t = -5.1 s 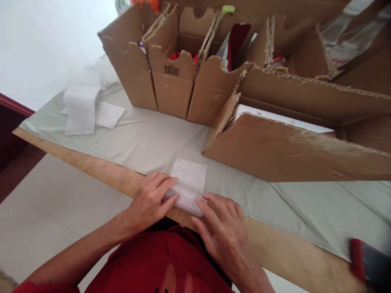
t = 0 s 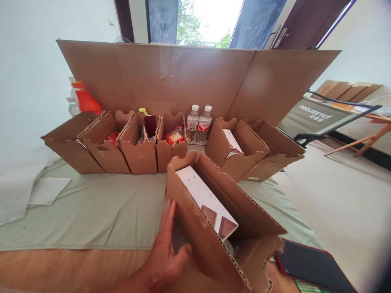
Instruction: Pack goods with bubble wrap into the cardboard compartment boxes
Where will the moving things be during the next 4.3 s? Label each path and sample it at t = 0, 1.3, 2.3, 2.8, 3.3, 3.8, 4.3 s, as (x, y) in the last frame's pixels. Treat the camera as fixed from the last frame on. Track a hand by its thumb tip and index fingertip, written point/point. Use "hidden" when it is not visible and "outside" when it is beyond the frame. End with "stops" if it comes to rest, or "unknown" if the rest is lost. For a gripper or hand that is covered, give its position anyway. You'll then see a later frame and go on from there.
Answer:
cardboard box with white carton: (217, 224) (209, 150) (205, 142) stops
cardboard box with red snack bag: (172, 140) (172, 140) (171, 140) (192, 167) (222, 206) (215, 183) (238, 199)
left hand: (185, 240)/(172, 202) (189, 175)/(188, 169) (146, 243)/(155, 233) (139, 230)/(141, 209) (170, 234)/(166, 203) (170, 221)/(164, 196) (175, 234)/(169, 201)
right hand: (235, 255)/(232, 253) (214, 199)/(209, 200) (174, 153)/(174, 155) unknown

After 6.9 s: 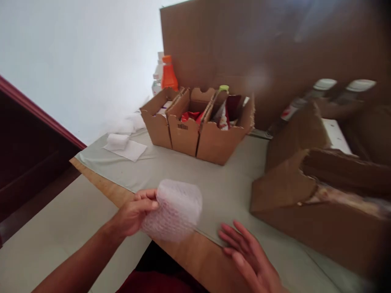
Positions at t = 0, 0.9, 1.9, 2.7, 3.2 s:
bubble wrap piece: (174, 210) (218, 237) (217, 225) (221, 229) (220, 226)
left hand: (160, 204)/(169, 204) (204, 264)/(205, 252) (199, 232)/(202, 216) (205, 247)/(214, 234) (204, 224)/(210, 216)
right hand: (236, 250)/(232, 224) outside/(226, 271) (229, 268)/(217, 253) (236, 260)/(224, 247) (233, 252)/(224, 241)

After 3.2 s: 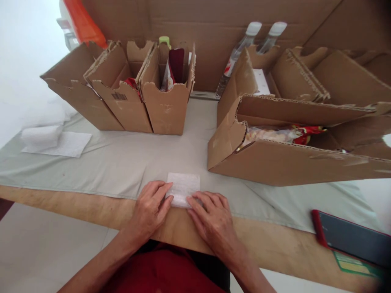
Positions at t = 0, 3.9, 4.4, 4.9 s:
cardboard box with red snack bag: (296, 146) (228, 187) (237, 171) (234, 135)
bubble wrap piece: (183, 190) (235, 202) stops
left hand: (168, 194)/(173, 185) (192, 213)/(178, 179) unknown
right hand: (195, 206)/(187, 201) (245, 219)/(242, 208) (241, 216)/(235, 220) (240, 179)/(233, 181)

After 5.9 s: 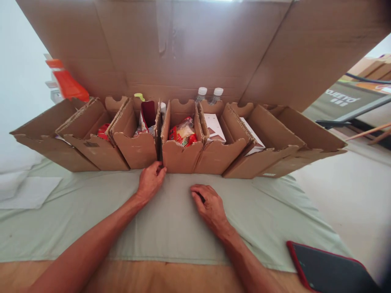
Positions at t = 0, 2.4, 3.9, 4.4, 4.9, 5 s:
cardboard box with maroon pouches: (137, 135) (216, 200) (230, 170) stops
long bubble wrap strip: (10, 186) (10, 186) outside (46, 255) (133, 255) (140, 239)
left hand: (164, 169)/(166, 167) (159, 242)/(157, 210) outside (6, 241)/(31, 237) (89, 180)/(103, 183) (118, 167)/(127, 168)
right hand: (195, 193)/(189, 192) (241, 227)/(232, 214) unknown

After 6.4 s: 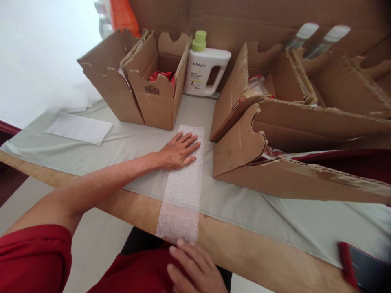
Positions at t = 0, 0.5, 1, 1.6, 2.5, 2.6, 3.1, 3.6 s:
long bubble wrap strip: (183, 186) (187, 191) (173, 191) (175, 176) (182, 185) (179, 181) (179, 185) (181, 197)
left hand: (195, 156)/(200, 143) (157, 252)/(179, 223) (158, 233)/(172, 223) (172, 203)/(176, 177) (172, 197)/(180, 188) stops
right hand: (179, 270)/(169, 265) (196, 232)/(182, 225) (193, 227)/(183, 215) (190, 197)/(190, 183) (199, 211)/(196, 200) (193, 213)/(189, 202) stops

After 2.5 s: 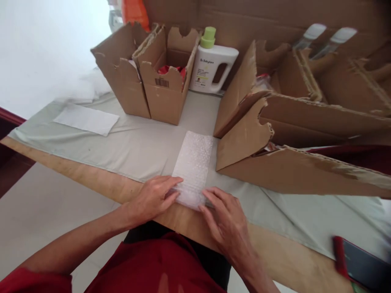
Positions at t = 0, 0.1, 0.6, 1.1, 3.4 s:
long bubble wrap strip: (193, 169) (192, 166) (189, 171) (190, 179) outside
left hand: (176, 189)/(184, 180) (176, 184)/(183, 176) (174, 186)/(181, 179) (177, 186)/(181, 179) (273, 172)/(311, 181)
right hand: (202, 202)/(199, 191) (196, 204)/(192, 193) (197, 202)/(192, 193) (196, 204)/(194, 191) outside

